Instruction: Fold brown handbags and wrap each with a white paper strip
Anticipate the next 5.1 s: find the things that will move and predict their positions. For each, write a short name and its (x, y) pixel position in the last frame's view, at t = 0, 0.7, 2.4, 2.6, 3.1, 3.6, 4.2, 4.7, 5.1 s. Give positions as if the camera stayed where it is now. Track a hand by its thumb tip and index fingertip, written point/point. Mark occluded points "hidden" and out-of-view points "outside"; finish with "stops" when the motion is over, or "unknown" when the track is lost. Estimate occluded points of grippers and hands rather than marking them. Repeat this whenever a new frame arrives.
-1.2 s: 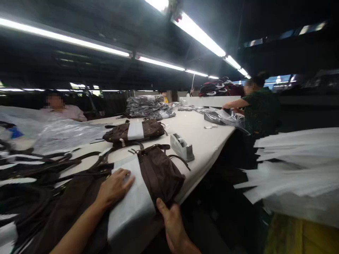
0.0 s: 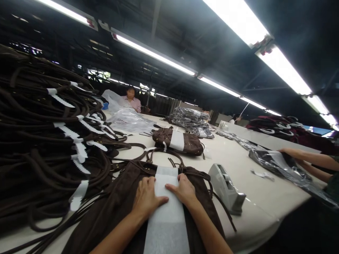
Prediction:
white paper strip: (166, 210) (167, 209) (168, 217) (168, 222) (168, 223) (170, 210) (170, 208) stops
left hand: (164, 199)/(157, 184) (166, 190)/(162, 193) (167, 195)/(170, 194) (165, 200)/(167, 199) (166, 202)/(166, 205) (166, 204)/(164, 206) (167, 207)/(165, 208) (169, 207)/(165, 208) (162, 202)/(157, 194)
right hand: (167, 186)/(176, 180) (174, 188)/(176, 185) (175, 172)/(174, 173) (173, 175)/(174, 180) (175, 178)/(181, 183) (177, 181)/(182, 184) (178, 172)/(178, 181) (174, 177)/(178, 183) (175, 177)/(179, 183)

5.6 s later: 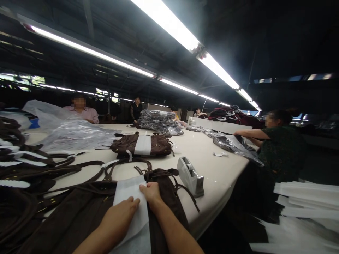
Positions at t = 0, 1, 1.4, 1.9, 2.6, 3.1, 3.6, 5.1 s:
left hand: (126, 212)/(138, 207) (138, 209)/(142, 194) stops

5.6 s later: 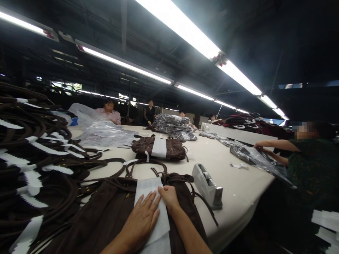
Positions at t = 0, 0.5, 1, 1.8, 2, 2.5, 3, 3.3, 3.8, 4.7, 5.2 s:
white paper strip: (154, 215) (153, 216) (154, 218) (153, 222) (153, 220) (153, 219) (153, 215) (153, 209) (151, 207) (151, 219) (152, 213)
right hand: (157, 185)/(161, 194) (158, 185)/(162, 194) (168, 184)/(165, 187) (163, 202)/(157, 201) (163, 202)/(157, 202) (162, 202)/(157, 203) (162, 201)/(157, 202) (160, 202)/(157, 204) (160, 202)/(157, 204) (165, 201)/(160, 199) (165, 201)/(162, 196)

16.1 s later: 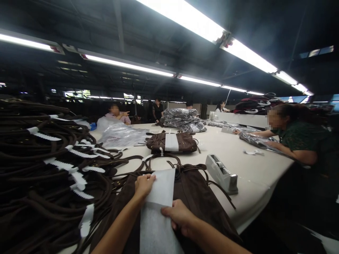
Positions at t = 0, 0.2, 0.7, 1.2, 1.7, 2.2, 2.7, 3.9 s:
white paper strip: (158, 210) (156, 213) (161, 213) (166, 211) (168, 205) (168, 212) (168, 215) (169, 217)
left hand: (155, 176)/(155, 180) (153, 173)/(153, 176) (151, 170)/(153, 173) (158, 191)/(160, 194) (160, 181)/(160, 185) unknown
right hand: (163, 212)/(163, 214) (161, 205)/(163, 207) (168, 192)/(170, 191) (171, 194)/(174, 191) (171, 179)/(173, 184) (172, 176)/(172, 181) (173, 177)/(173, 180) (173, 179)/(175, 180)

